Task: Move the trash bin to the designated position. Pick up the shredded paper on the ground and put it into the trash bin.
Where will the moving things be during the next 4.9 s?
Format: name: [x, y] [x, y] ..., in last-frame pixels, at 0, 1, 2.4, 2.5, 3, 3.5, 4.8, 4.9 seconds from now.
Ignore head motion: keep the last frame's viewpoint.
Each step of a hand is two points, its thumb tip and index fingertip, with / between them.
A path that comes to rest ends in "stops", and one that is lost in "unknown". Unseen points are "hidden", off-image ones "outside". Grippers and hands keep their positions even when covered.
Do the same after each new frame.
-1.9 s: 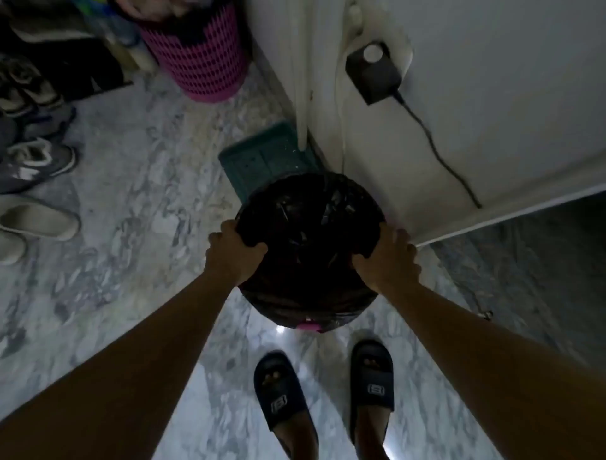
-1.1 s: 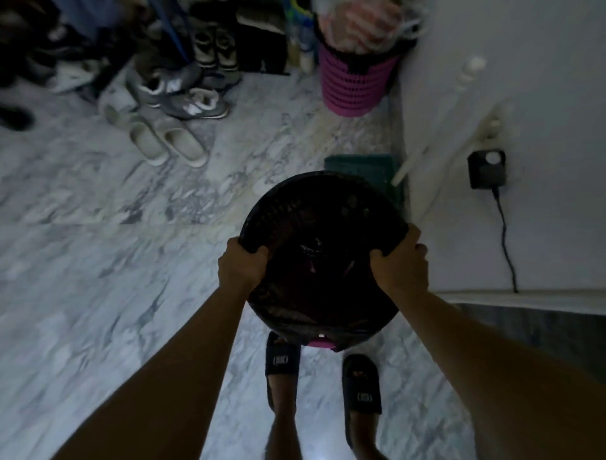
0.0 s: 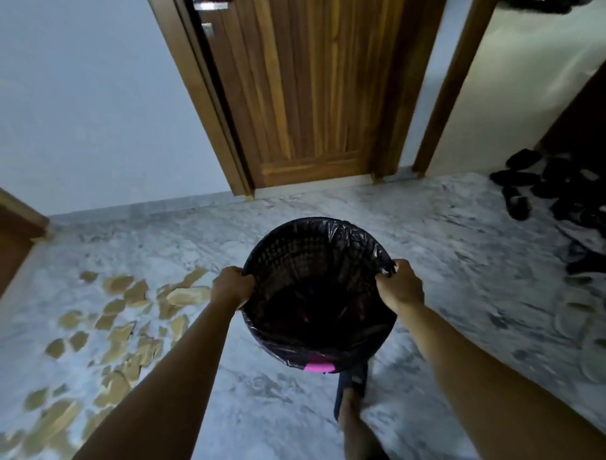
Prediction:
pink trash bin with black liner: [319, 294] [292, 255] [310, 247] [310, 247] [310, 247] [310, 247] hidden hidden
bunch of torn cardboard scraps: hidden hidden [166, 446] [166, 446] [166, 446] [166, 446] [176, 445] [179, 444]
left hand: [249, 280]/[252, 285] [265, 251]/[258, 248] outside outside outside outside outside outside
right hand: [380, 274]/[389, 266] [314, 251]/[325, 244] [102, 404]/[70, 376] outside/[42, 432] outside [166, 440]/[148, 457] [189, 443]/[184, 441] [190, 442]/[182, 444]

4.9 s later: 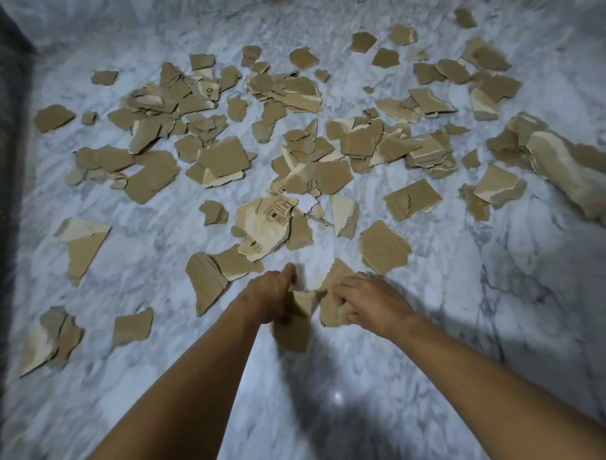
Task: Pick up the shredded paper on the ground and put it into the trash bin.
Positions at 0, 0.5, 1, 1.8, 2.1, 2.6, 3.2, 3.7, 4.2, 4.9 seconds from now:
bunch of torn cardboard scraps: [294, 320] [280, 302] [233, 287] [253, 280] [290, 286] [346, 332] [322, 295] [349, 219] [351, 223] [302, 201]
bunch of torn cardboard scraps: [334, 294] [340, 299] [333, 308] [377, 250] [375, 254] [419, 257] [416, 272] [431, 209] [409, 210] [359, 275]
left hand: [290, 316]/[291, 282] [279, 306]/[264, 300] [238, 292]/[217, 268] [268, 279]/[249, 256] [286, 278]/[282, 259] [338, 337]/[340, 306] [321, 294]/[313, 279] [354, 219]/[334, 212] [355, 221]/[342, 197] [292, 195]/[282, 178]
right hand: [346, 319]/[340, 303] [353, 325]/[358, 314] [344, 315]/[343, 302] [369, 262]/[383, 238] [369, 266]/[384, 239] [414, 260]/[430, 234] [411, 278]/[420, 246] [434, 221]/[433, 189] [410, 216]/[403, 187] [363, 276]/[356, 259]

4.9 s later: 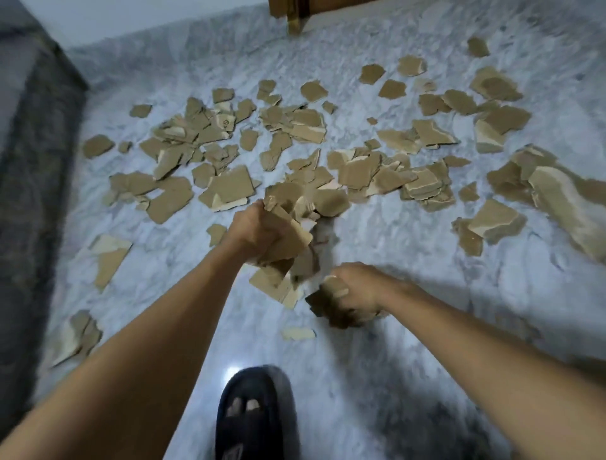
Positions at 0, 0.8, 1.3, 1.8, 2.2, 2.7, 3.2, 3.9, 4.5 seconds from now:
bunch of torn cardboard scraps: [284, 235] [269, 290] [247, 220] [229, 300] [242, 296] [229, 293] [230, 259] [248, 257] outside
bunch of torn cardboard scraps: [339, 304] [302, 342] [322, 329] [304, 275] [304, 280] [296, 264] [282, 271] [320, 279] outside
left hand: [276, 229]/[270, 212] [265, 293]/[266, 261] [244, 230]/[218, 196] [216, 310]/[232, 268] [235, 303]/[233, 262] [229, 295]/[220, 271] [222, 264]/[225, 234] [250, 254]/[247, 236] outside
right hand: [340, 305]/[337, 288] [298, 347]/[295, 320] [303, 332]/[316, 304] [282, 277]/[300, 260] [283, 274]/[310, 249] [273, 270]/[289, 251] [263, 276]/[272, 247] [298, 271]/[311, 254] outside

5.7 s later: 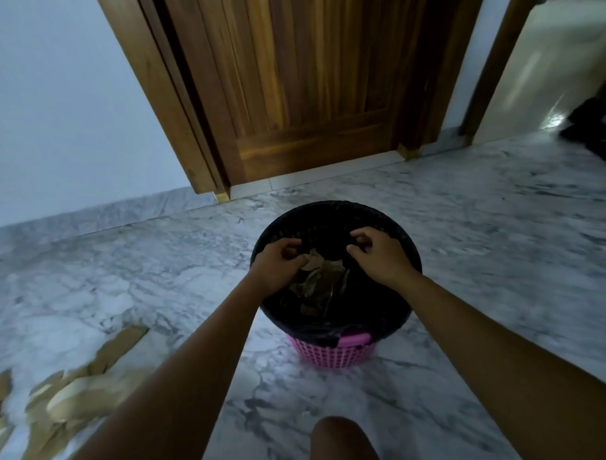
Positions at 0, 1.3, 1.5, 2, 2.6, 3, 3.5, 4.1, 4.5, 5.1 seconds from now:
bunch of small cardboard scraps: hidden outside outside outside outside outside outside outside [22, 414] outside
bunch of scraps with long cardboard strip: [100, 393] [100, 393] [100, 393] [100, 393] [112, 393] [122, 408] [125, 402] [111, 361] [118, 362] [110, 351]
left hand: [308, 257]/[300, 243] outside outside outside outside outside [56, 457]/[41, 446] [36, 412]/[29, 395] [61, 420]/[36, 398] outside
right hand: [347, 245]/[350, 232] outside outside outside/[101, 454] [142, 404]/[156, 384] [113, 439]/[131, 410] [120, 415]/[130, 371] [101, 371]/[111, 346] [112, 374]/[121, 342] [93, 363]/[113, 340]

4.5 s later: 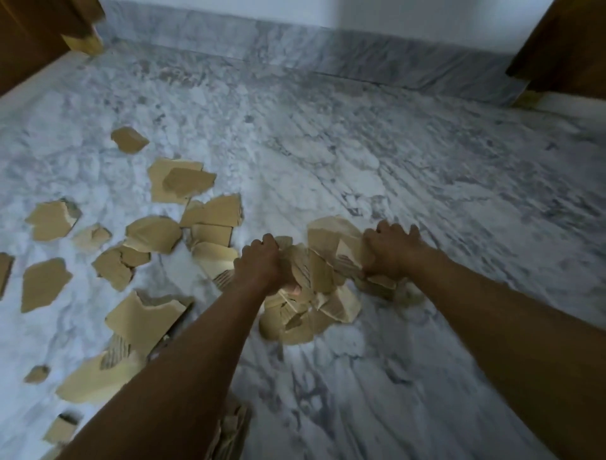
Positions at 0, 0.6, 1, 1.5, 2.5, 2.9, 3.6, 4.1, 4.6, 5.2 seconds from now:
bunch of small cardboard scraps: [298, 273] [268, 278] [294, 326] [287, 290] [279, 317] [309, 333] [340, 307] [315, 324] [306, 332] [303, 336]
bunch of scraps with long cardboard strip: [348, 254] [382, 242] [300, 268] [367, 255] [330, 287] [340, 277] [424, 289] [373, 260] [354, 221] [361, 300]
left hand: [301, 294]/[271, 246] [255, 294]/[240, 284] [276, 337]/[272, 319] [281, 300]/[274, 284] [271, 329]/[267, 309] [303, 342]/[287, 304] [336, 316]/[332, 276] [311, 327]/[293, 281] [299, 342]/[286, 300] [297, 350]/[280, 312]
right hand: [359, 271]/[368, 234] [382, 254]/[391, 233] [293, 289]/[321, 265] [370, 268]/[376, 258] [339, 301]/[335, 264] [347, 291]/[355, 263] [418, 300]/[443, 269] [373, 277]/[384, 246] [348, 243]/[350, 234] [358, 313]/[376, 288]

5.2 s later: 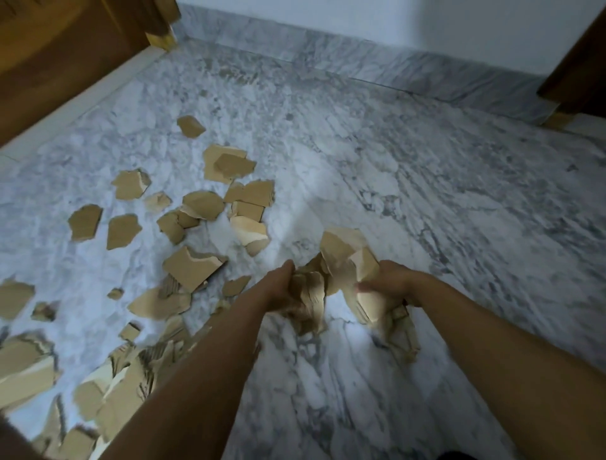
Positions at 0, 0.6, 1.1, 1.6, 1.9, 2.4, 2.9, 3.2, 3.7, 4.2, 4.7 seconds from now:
bunch of small cardboard scraps: [308, 299] [214, 348] [209, 333] [177, 310] [171, 288] [250, 204] [510, 169] outside outside outside hidden
bunch of scraps with long cardboard strip: [358, 277] [245, 286] [228, 272] [243, 275] [260, 240] [302, 186] [598, 167] outside outside outside hidden
left hand: [301, 308]/[292, 277] [176, 369]/[180, 352] [182, 343]/[178, 322] [159, 318]/[146, 299] [152, 291]/[156, 276] [248, 181]/[254, 177] outside/[580, 125] unknown
right hand: [353, 286]/[373, 272] [233, 310]/[250, 287] [219, 293]/[233, 270] [240, 290]/[246, 266] [239, 258]/[249, 244] [268, 178]/[294, 176] outside unknown

